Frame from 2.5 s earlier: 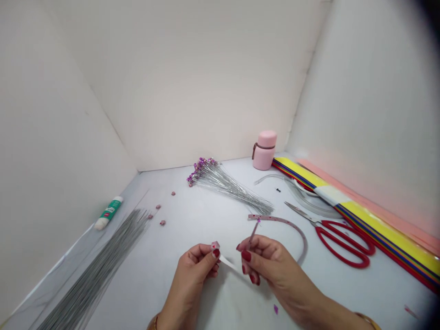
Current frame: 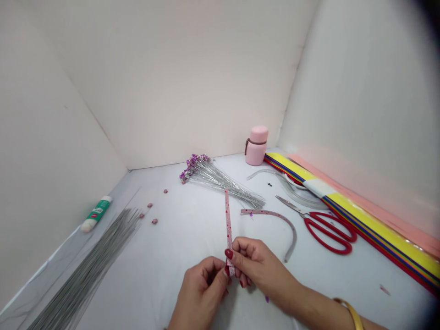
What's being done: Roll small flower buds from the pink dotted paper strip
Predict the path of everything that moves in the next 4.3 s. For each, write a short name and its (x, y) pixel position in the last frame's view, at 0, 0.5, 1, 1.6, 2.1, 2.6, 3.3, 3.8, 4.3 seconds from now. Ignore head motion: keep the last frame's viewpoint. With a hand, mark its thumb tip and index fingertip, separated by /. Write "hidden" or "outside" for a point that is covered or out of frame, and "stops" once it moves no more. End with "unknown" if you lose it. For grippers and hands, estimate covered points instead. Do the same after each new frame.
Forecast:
left hand: (230, 267)/(232, 281) (231, 267)/(236, 282) (230, 269)/(233, 281) (231, 269)/(233, 276) (232, 270)/(233, 274) (235, 268)/(235, 267) (233, 268)/(237, 272) (231, 267)/(236, 273) (234, 266)/(233, 271)

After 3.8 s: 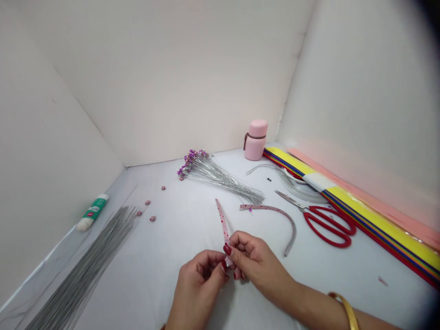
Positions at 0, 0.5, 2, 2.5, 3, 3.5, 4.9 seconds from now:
pink dotted paper strip: (225, 232) (224, 226) (227, 225) (227, 233) (217, 236) (214, 254) (221, 226)
left hand: (230, 263)/(235, 270) (233, 262)/(232, 268) (229, 260)/(231, 262) (229, 266)/(232, 272) (225, 256)/(226, 261) (212, 252)/(213, 259) (220, 221)/(221, 220)
right hand: (225, 245)/(231, 256) (230, 251)/(233, 265) (226, 246)/(231, 255) (227, 242)/(231, 253) (227, 250)/(218, 257) (211, 258)/(207, 271) (221, 225)/(223, 238)

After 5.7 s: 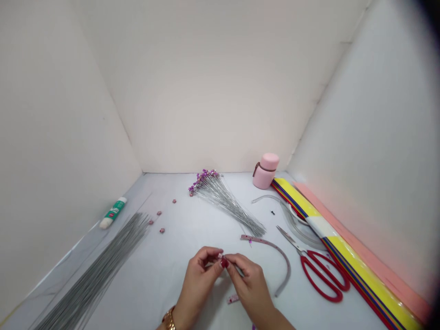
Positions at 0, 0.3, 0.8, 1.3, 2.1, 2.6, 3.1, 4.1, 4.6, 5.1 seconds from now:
pink dotted paper strip: (223, 260) (222, 255) (222, 244) (220, 248) (236, 241) (236, 240) (237, 239) (233, 237) (232, 239) (224, 238)
left hand: (223, 258)/(222, 254) (221, 255)/(220, 254) (224, 262)/(224, 252) (222, 277)/(227, 249) (225, 261)/(228, 266) (224, 259)/(230, 268) (222, 264)/(227, 271) (219, 259)/(223, 267) (220, 259)/(225, 266) (222, 262)/(228, 272)
right hand: (227, 262)/(220, 262) (232, 258)/(223, 254) (235, 258)/(231, 257) (223, 263)/(224, 266) (229, 251)/(229, 262) (228, 253)/(230, 262) (229, 253)/(233, 263) (228, 254)/(230, 257) (228, 255)/(230, 257) (228, 252)/(228, 259)

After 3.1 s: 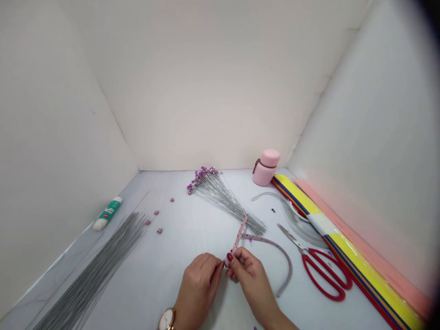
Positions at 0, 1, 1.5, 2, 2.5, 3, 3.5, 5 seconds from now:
pink dotted paper strip: (238, 239) (233, 237) (232, 240) (224, 238) (227, 238) (230, 242) (228, 240) (223, 246)
right hand: (229, 255)/(233, 265) (228, 255)/(231, 258) (229, 257)/(231, 258) (229, 253)/(228, 260) (228, 254)/(228, 262) (230, 254)/(229, 262) (226, 258)/(225, 266) (226, 263)/(222, 266)

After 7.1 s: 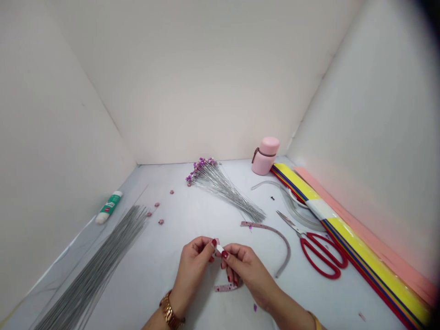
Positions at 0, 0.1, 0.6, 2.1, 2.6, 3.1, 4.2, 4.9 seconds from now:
left hand: (217, 241)/(219, 253) (218, 242)/(220, 255) (218, 253)/(225, 251) (217, 249)/(224, 250) (221, 253)/(229, 248) (223, 248)/(225, 249) (217, 246)/(220, 248) (222, 245)/(225, 247)
right hand: (221, 251)/(222, 261) (221, 250)/(222, 259) (224, 248)/(224, 259) (223, 246)/(222, 257) (227, 243)/(223, 251) (226, 243)/(224, 255) (222, 250)/(223, 258) (225, 245)/(222, 252)

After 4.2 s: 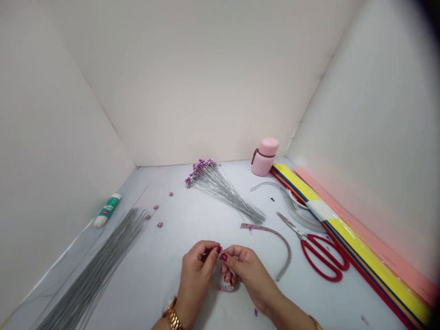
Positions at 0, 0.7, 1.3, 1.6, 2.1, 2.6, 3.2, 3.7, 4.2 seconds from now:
pink dotted paper strip: (228, 275) (232, 279) (225, 278) (226, 277) (229, 273) (230, 272) (232, 272) (231, 271) (227, 266)
left hand: (217, 249)/(220, 251) (222, 248)/(225, 250) (221, 255)/(227, 253) (222, 255)/(229, 252) (223, 250)/(223, 246) (217, 247)/(216, 238) (221, 254)/(228, 251) (222, 249)/(225, 253) (220, 247)/(223, 251)
right hand: (222, 253)/(223, 262) (225, 248)/(222, 255) (226, 245)/(224, 260) (227, 247)/(223, 255) (225, 251)/(222, 249) (221, 254)/(221, 262) (228, 245)/(223, 254) (224, 248)/(222, 258) (221, 254)/(221, 257)

